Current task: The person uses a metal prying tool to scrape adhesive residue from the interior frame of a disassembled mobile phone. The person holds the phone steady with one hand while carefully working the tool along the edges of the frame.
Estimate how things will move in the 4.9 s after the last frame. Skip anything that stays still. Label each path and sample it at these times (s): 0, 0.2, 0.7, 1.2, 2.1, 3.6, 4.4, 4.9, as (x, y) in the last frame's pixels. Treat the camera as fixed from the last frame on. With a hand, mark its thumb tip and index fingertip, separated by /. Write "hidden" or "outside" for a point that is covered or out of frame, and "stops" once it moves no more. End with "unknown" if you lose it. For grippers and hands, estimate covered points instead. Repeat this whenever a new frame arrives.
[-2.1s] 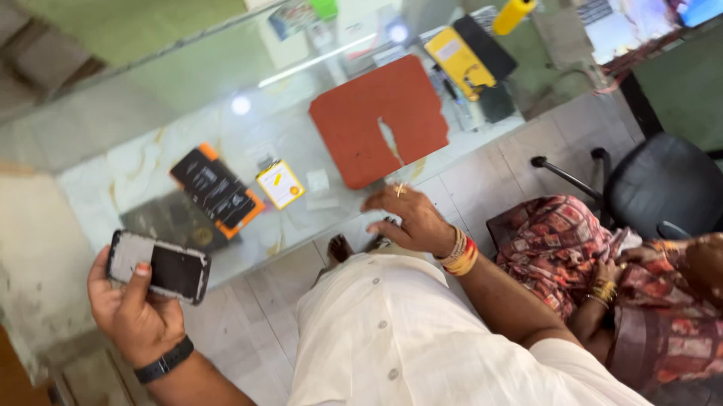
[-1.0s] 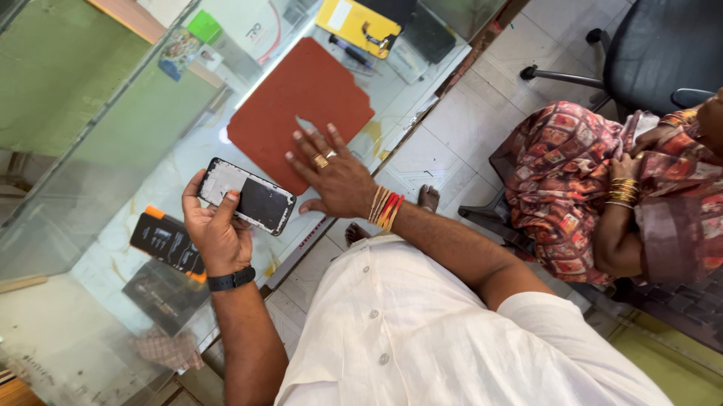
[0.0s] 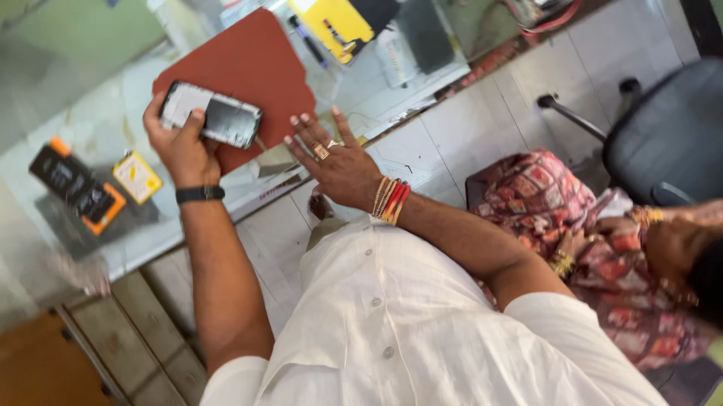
left hand: (200, 91)/(151, 66) (197, 88)/(152, 69) (200, 79)/(149, 58) (189, 84)/(144, 87) (138, 246)/(79, 258) (223, 234)/(230, 227) (200, 175)/(159, 162) (203, 166)/(186, 171)
right hand: (313, 193)/(284, 134) (307, 193)/(282, 135) (308, 202)/(300, 186) (318, 206)/(322, 206) (246, 258)/(247, 245) (292, 220)/(295, 220) (345, 57)/(359, 24) (403, 39)/(444, 2)

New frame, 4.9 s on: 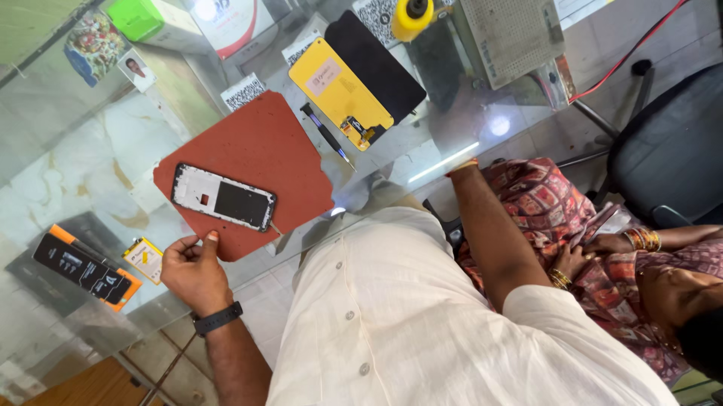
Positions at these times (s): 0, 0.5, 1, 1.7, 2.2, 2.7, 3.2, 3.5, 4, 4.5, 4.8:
metal prying tool: hidden hidden hidden hidden hidden hidden hidden hidden hidden (427, 80) (452, 99)
left hand: (214, 229)/(197, 236) (202, 228)/(192, 235) (195, 232)/(184, 239) (197, 232)/(186, 241) (192, 234)/(181, 244) (213, 243)/(202, 248) (212, 242)/(183, 234) (203, 244)/(179, 236) (205, 229)/(183, 221) (203, 223)/(182, 219) (183, 233)/(168, 232)
right hand: (420, 88)/(468, 48) (385, 118)/(409, 81) (393, 109)/(416, 70) (422, 91)/(432, 67) (387, 113)/(405, 86) (376, 170)/(389, 170) (337, 167)/(343, 154) (372, 122)/(378, 119) (407, 108)/(412, 52) (434, 104)/(448, 44) (491, 118)/(496, 89)

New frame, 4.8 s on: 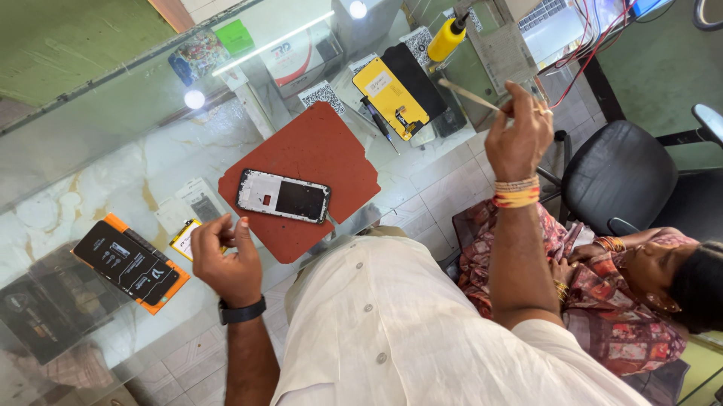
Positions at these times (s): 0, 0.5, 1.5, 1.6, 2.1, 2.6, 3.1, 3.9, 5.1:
disassembled phone frame: (284, 196) (284, 196) (294, 193) (295, 194) (296, 169) (308, 182) stops
metal prying tool: (474, 97) (341, 211) (373, 147) (376, 142) (382, 156) (375, 180) (367, 166) (350, 160) (339, 163)
left hand: (245, 217)/(231, 216) (347, 216)/(350, 198) (290, 224)/(306, 174) (294, 218)/(312, 173) (318, 181)/(303, 138) (329, 197)/(313, 158) (330, 196)/(315, 158) (328, 193)/(316, 158) (329, 193)/(316, 166)
right hand: (503, 109)/(509, 83) (381, 212)/(387, 182) (358, 166)/(364, 158) (359, 162)/(366, 155) (363, 156)/(367, 148) (357, 170)/(354, 165) (343, 161)/(344, 154) (329, 155)/(333, 152) (316, 159)/(320, 155)

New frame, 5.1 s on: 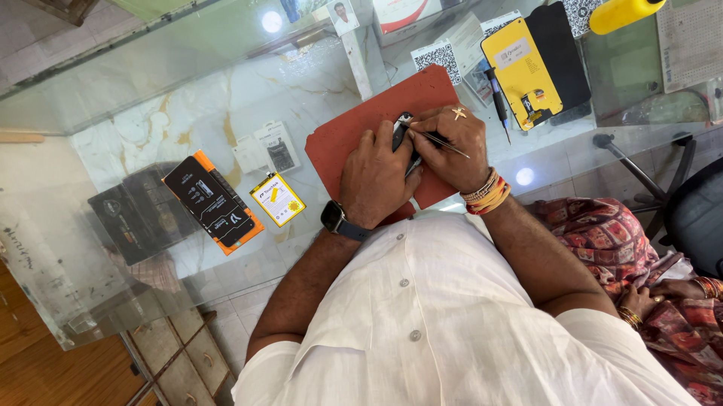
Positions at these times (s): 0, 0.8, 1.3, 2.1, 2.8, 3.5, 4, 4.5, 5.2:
metal prying tool: (438, 142) (438, 141) (444, 132) (451, 114) (450, 118) (452, 122) (453, 118) (448, 108) (446, 102)
right hand: (413, 132)/(419, 129) (415, 127)/(423, 124) (422, 124)/(425, 118) (425, 113)/(432, 111) (425, 116)/(426, 110) (424, 119)/(427, 115) (424, 115)/(427, 111) (420, 111)/(421, 106) (416, 105)/(426, 105)

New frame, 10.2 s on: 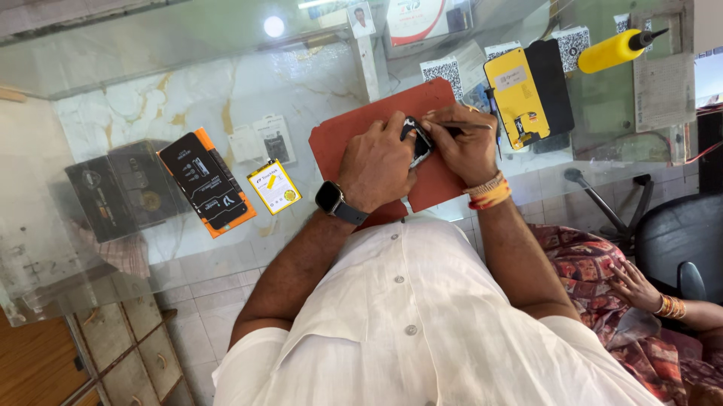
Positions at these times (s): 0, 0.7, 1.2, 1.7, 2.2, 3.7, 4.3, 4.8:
metal prying tool: (455, 125) (464, 126) (459, 117) (453, 124) (457, 129) (473, 104) (416, 122) (474, 104)
right hand: (426, 121)/(430, 119) (431, 125)/(437, 123) (429, 117)/(433, 115) (424, 122)/(428, 120) (427, 124)/(431, 123) (447, 99)/(440, 105) (417, 129)/(423, 117) (462, 94)/(465, 108)

